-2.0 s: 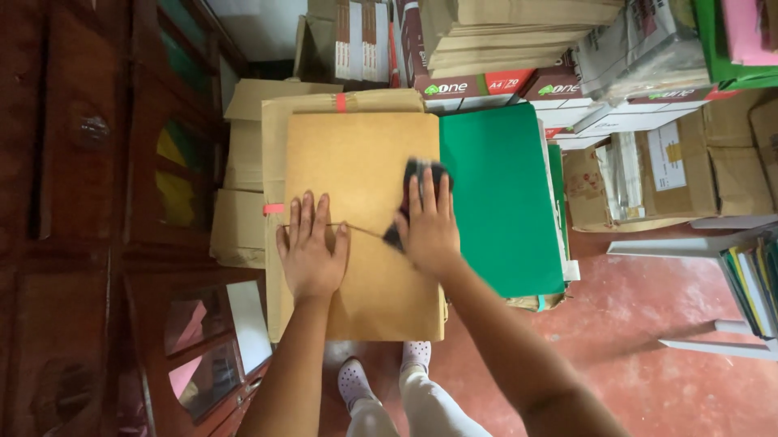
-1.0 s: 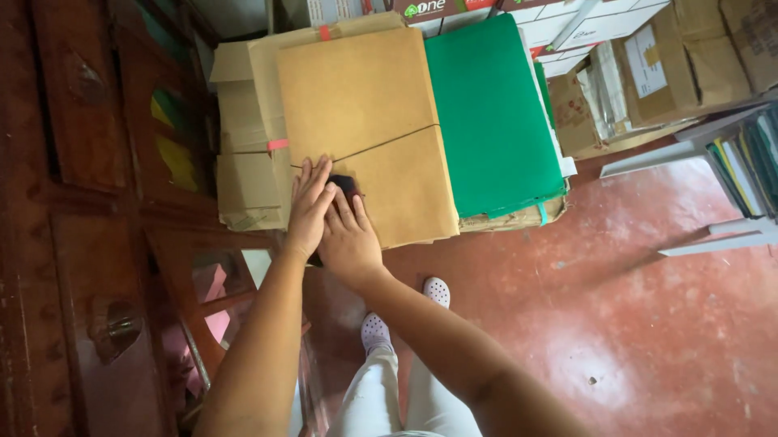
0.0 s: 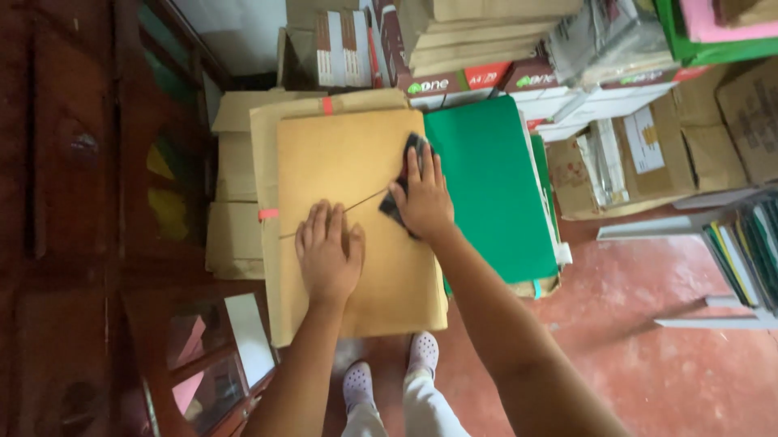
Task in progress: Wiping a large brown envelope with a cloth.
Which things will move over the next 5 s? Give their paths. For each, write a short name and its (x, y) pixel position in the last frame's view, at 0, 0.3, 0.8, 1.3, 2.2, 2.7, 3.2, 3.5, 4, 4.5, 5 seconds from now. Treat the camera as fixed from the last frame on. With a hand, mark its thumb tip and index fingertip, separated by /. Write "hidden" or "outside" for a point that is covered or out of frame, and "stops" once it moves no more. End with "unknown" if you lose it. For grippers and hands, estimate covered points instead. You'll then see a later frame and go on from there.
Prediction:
dark plaid cloth: (411, 180) (403, 158) (353, 261) (389, 298) (384, 298) (388, 294) (382, 258) (404, 203) (365, 141) (357, 132) (318, 126)
left hand: (359, 231)/(341, 208) (349, 239)/(335, 214) (324, 237)/(321, 231) (317, 283)/(329, 271) (344, 303)/(342, 270) (353, 309)/(349, 276) (362, 304)/(355, 287) (358, 250)/(346, 248) (322, 184)/(308, 159) (327, 161)/(301, 141) (333, 168)/(303, 141)
right hand: (393, 188)/(412, 151) (383, 170)/(396, 135) (342, 294)/(337, 247) (396, 332)/(377, 296) (389, 325)/(376, 302) (390, 317)/(372, 286) (369, 283)/(374, 242) (387, 215)/(401, 186) (351, 156)/(364, 125) (341, 130)/(360, 116) (310, 142)/(304, 119)

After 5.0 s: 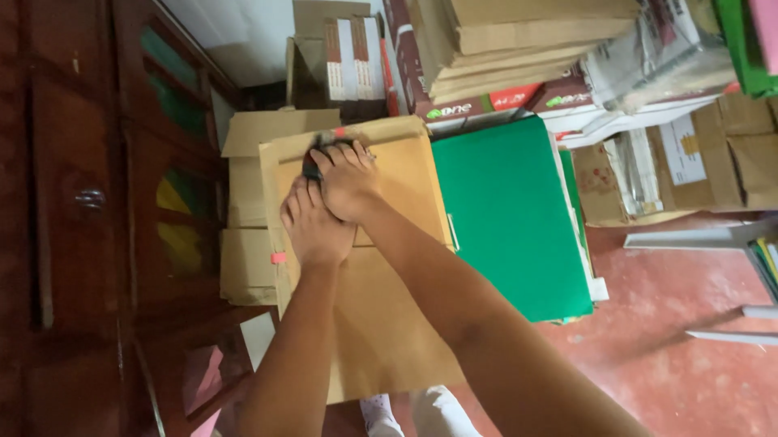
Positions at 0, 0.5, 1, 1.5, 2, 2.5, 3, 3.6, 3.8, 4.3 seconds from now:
large brown envelope with string: (371, 261) (371, 261) (371, 261) (371, 261) (371, 261) (371, 261) (429, 298) (449, 291) (487, 264) (417, 272)
dark plaid cloth: (331, 161) (421, 301) (435, 200) (490, 307) (486, 271) (491, 295) (485, 264) (522, 271) (550, 274) (441, 320)
left hand: (350, 208)/(314, 180) (330, 221)/(326, 197) (435, 306)/(409, 265) (461, 307)/(443, 267) (466, 297)/(441, 260) (486, 328)/(442, 285) (540, 361)/(483, 295) (507, 297)/(478, 251) (527, 303)/(471, 243) (403, 324)/(325, 281)
right hand: (322, 180)/(314, 154) (401, 331)/(408, 285) (416, 220)/(428, 180) (472, 330)/(489, 285) (472, 292)/(487, 249) (480, 317)/(494, 267) (484, 261)/(487, 252) (515, 263)/(504, 262) (540, 276)/(537, 265) (435, 333)/(426, 299)

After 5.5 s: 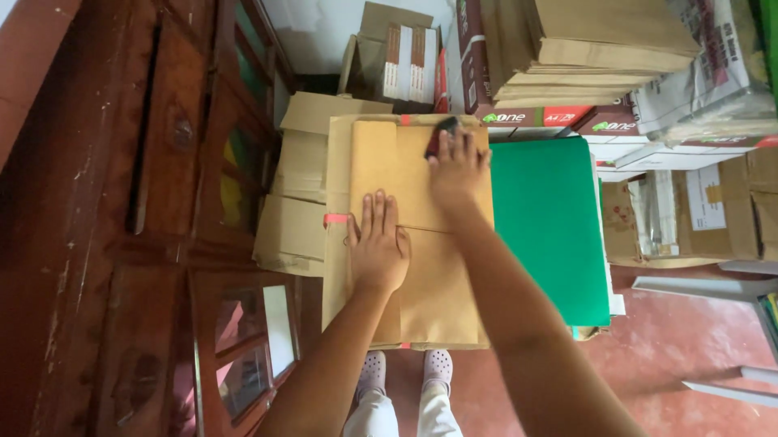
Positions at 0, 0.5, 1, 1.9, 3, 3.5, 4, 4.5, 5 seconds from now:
dark plaid cloth: (447, 141) (432, 199) (447, 269) (459, 255) (402, 141) (441, 183) (460, 167) (465, 244) (470, 220)
left hand: (397, 230)/(392, 198) (386, 231)/(378, 199) (381, 243)/(378, 215) (382, 280)/(359, 251) (394, 225)/(378, 194) (419, 222)/(390, 192) (425, 216)/(400, 184) (419, 222)/(413, 221) (449, 269)/(443, 233)
right hand: (431, 159)/(442, 134) (424, 216)/(423, 197) (426, 287)/(424, 265) (443, 282)/(446, 249) (398, 169)/(392, 152) (428, 208)/(435, 178) (453, 178)/(464, 156) (448, 273)/(464, 245) (464, 243)/(477, 215)

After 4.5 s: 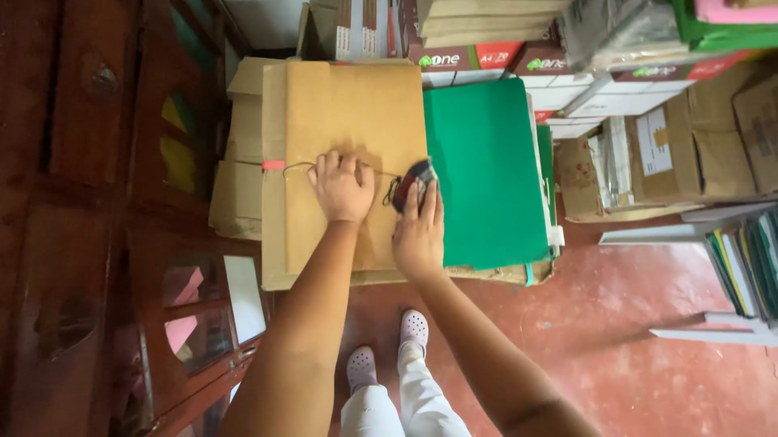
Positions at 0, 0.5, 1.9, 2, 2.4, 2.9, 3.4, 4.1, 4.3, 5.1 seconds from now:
large brown envelope with string: (357, 168) (357, 168) (357, 168) (357, 168) (357, 168) (357, 168) (375, 188) (413, 175) (455, 154) (632, 52)
dark plaid cloth: (415, 186) (421, 160) (381, 226) (394, 221) (381, 158) (409, 193) (407, 206) (460, 190) (497, 170) (666, 83)
left hand: (364, 164)/(358, 163) (394, 210)/(386, 172) (374, 220)/(360, 185) (379, 223)/(364, 186) (382, 225)/(358, 184) (358, 214)/(344, 180) (362, 204)/(302, 178) (404, 211)/(348, 165) (440, 189)/(393, 142) (599, 97)/(544, 33)
right hand: (398, 218)/(414, 186) (416, 186)/(428, 154) (374, 265)/(360, 239) (393, 256)/(372, 231) (362, 185)/(361, 155) (412, 200)/(428, 168) (400, 213)/(443, 170) (450, 189)/(480, 138) (489, 171)/(515, 125) (661, 76)/(697, 20)

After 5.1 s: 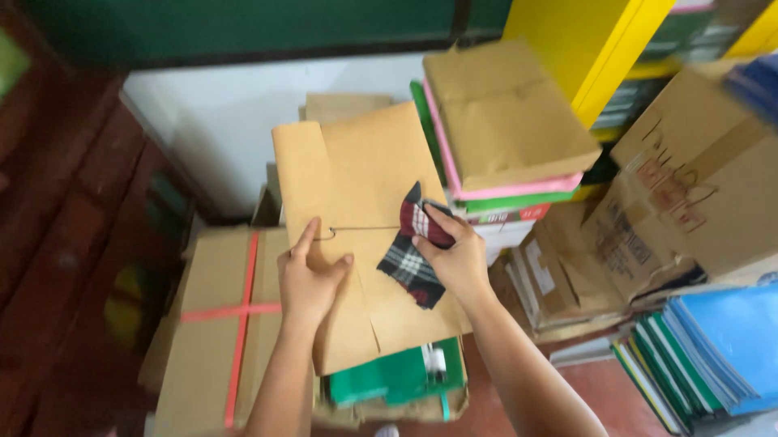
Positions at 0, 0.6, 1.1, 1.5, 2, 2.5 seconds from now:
large brown envelope with string: (367, 231) (400, 171) (499, 118) (531, 103) (536, 93) (558, 83)
dark plaid cloth: (418, 246) (445, 196) (532, 143) (559, 115) (533, 111) (516, 140)
left hand: (355, 259)/(314, 217) (379, 202)/(351, 157) (470, 153)/(442, 108) (504, 123)/(478, 94) (500, 106)/(478, 85) (483, 139)/(457, 114)
right hand: (412, 242)/(427, 206) (439, 191)/(457, 157) (529, 138)/(545, 106) (560, 104)/(572, 82) (525, 105)/(542, 78) (523, 140)/(523, 105)

